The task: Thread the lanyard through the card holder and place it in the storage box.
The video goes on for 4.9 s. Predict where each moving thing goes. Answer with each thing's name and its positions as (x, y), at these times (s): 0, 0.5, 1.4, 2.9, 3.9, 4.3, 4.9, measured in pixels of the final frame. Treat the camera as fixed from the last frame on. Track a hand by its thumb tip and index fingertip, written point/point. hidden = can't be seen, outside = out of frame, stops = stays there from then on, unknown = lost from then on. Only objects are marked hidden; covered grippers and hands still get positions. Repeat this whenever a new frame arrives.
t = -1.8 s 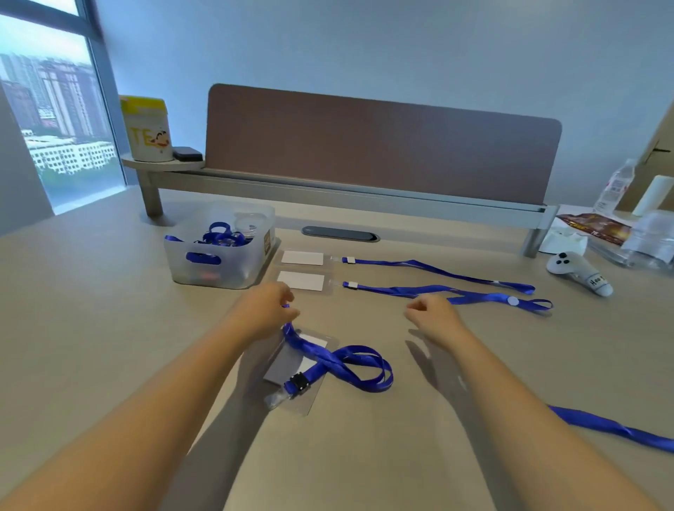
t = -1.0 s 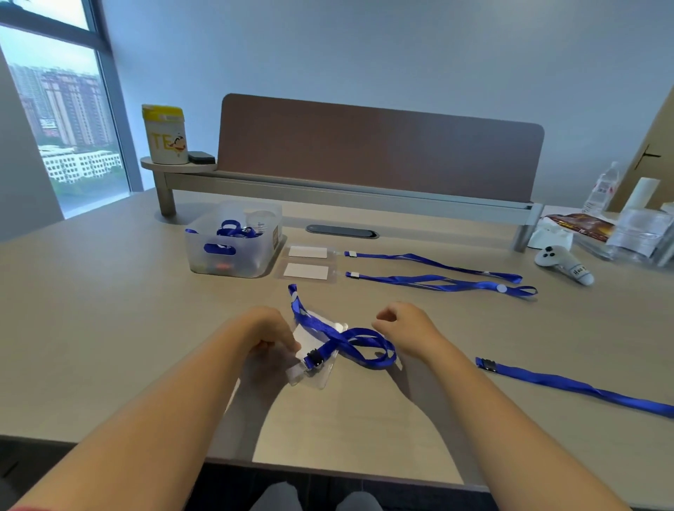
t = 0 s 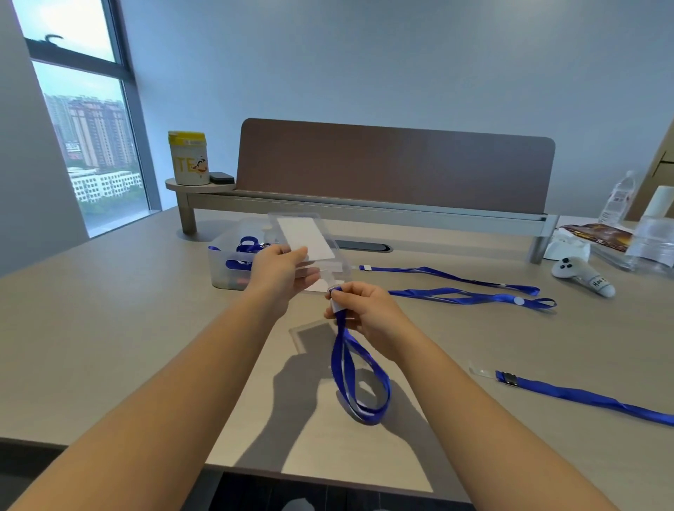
clear card holder with white card: (306, 239) (314, 276) (342, 274) (341, 322) (343, 280) (328, 275) (304, 272)
blue lanyard with black buckle: (356, 374) (393, 362) (409, 348) (379, 352) (357, 353) (388, 361) (393, 355)
left hand: (305, 248)/(305, 247) (316, 276)/(279, 266) (333, 294)/(333, 289) (330, 264)/(334, 271) (357, 286)/(351, 269) (316, 270)/(311, 269) (291, 262)/(288, 259)
right hand: (330, 294)/(324, 299) (351, 287)/(344, 290) (349, 269)/(360, 302) (345, 268)/(339, 272) (355, 252)/(349, 259) (356, 272)/(364, 277) (371, 271)/(367, 276)

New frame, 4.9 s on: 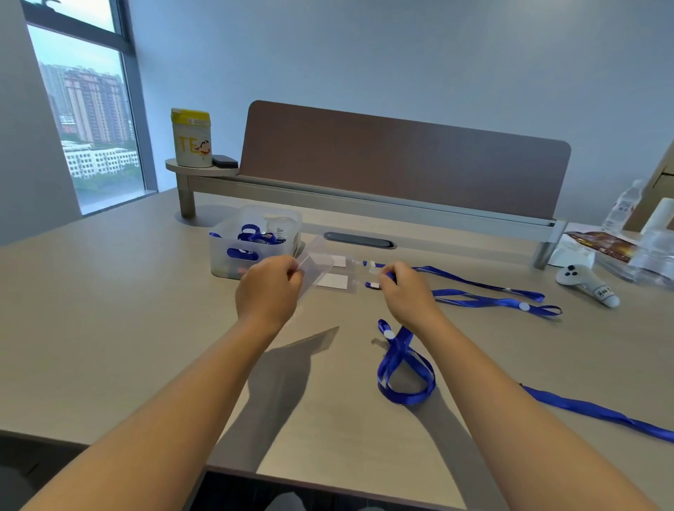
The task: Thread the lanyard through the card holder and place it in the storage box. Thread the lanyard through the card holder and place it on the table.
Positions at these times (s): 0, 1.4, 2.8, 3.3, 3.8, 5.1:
clear card holder with white card: (312, 267) (238, 257) (367, 300) (384, 301) (403, 302) (385, 296)
blue lanyard with black buckle: (401, 358) (321, 267) (263, 229) stops
blue lanyard with black buckle: (600, 412) (600, 412) (600, 412) outside outside hidden
left hand: (299, 256)/(295, 252) (227, 238)/(229, 244) (358, 307)/(370, 299) (398, 320)/(421, 301) (397, 297)/(401, 282) (376, 285)/(389, 265)
right hand: (382, 270)/(377, 275) (315, 227)/(316, 223) (459, 340)/(458, 331) (493, 377)/(490, 381) (434, 324)/(426, 319) (406, 289)/(393, 296)

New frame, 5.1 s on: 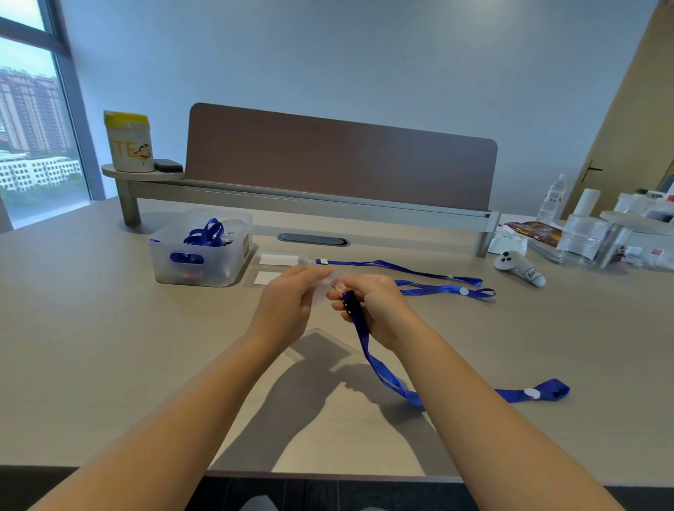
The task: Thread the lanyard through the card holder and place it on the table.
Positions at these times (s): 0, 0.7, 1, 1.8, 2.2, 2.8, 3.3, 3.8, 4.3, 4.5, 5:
clear card holder with white card: (322, 287) (324, 325) (311, 315) (312, 322) (316, 310) (315, 310) (323, 313) (304, 282) (309, 270) (288, 256) (273, 240)
blue lanyard with black buckle: (416, 398) (411, 399) (406, 389) (391, 369) (490, 391) (489, 386) (383, 368) (397, 359) (405, 369) (400, 369) (432, 366)
left hand: (312, 277)/(324, 257) (325, 283)/(330, 265) (322, 271)/(324, 274) (325, 284)/(320, 291) (326, 277)/(320, 280) (320, 274)/(317, 279) (316, 274)/(315, 282) (283, 262)/(297, 314) (292, 275)/(293, 276) (279, 259)/(281, 259) (253, 242)/(257, 241)
right hand: (340, 278)/(328, 286) (332, 282)/(323, 292) (327, 282)/(317, 290) (322, 293)/(313, 301) (326, 284)/(316, 288) (318, 279)/(313, 285) (312, 275)/(305, 282) (327, 245)/(321, 253) (345, 263)/(335, 270) (360, 263)/(353, 265) (367, 269)/(327, 271)

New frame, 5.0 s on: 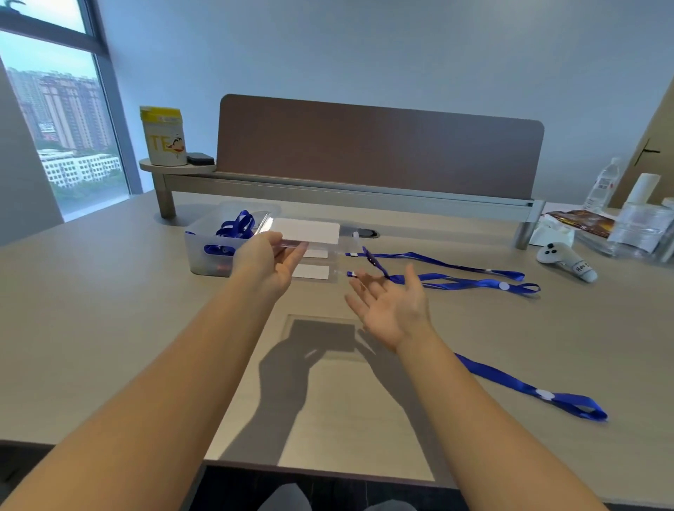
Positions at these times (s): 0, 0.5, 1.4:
clear card holder with white card: (305, 232) (285, 292) (293, 306)
blue lanyard with black buckle: (474, 367) (423, 296) (453, 311)
left hand: (285, 234)/(289, 233) (270, 291)/(268, 291) (275, 304)/(254, 306)
right hand: (402, 263)/(360, 264) (470, 283)/(462, 281) (487, 314)/(490, 320)

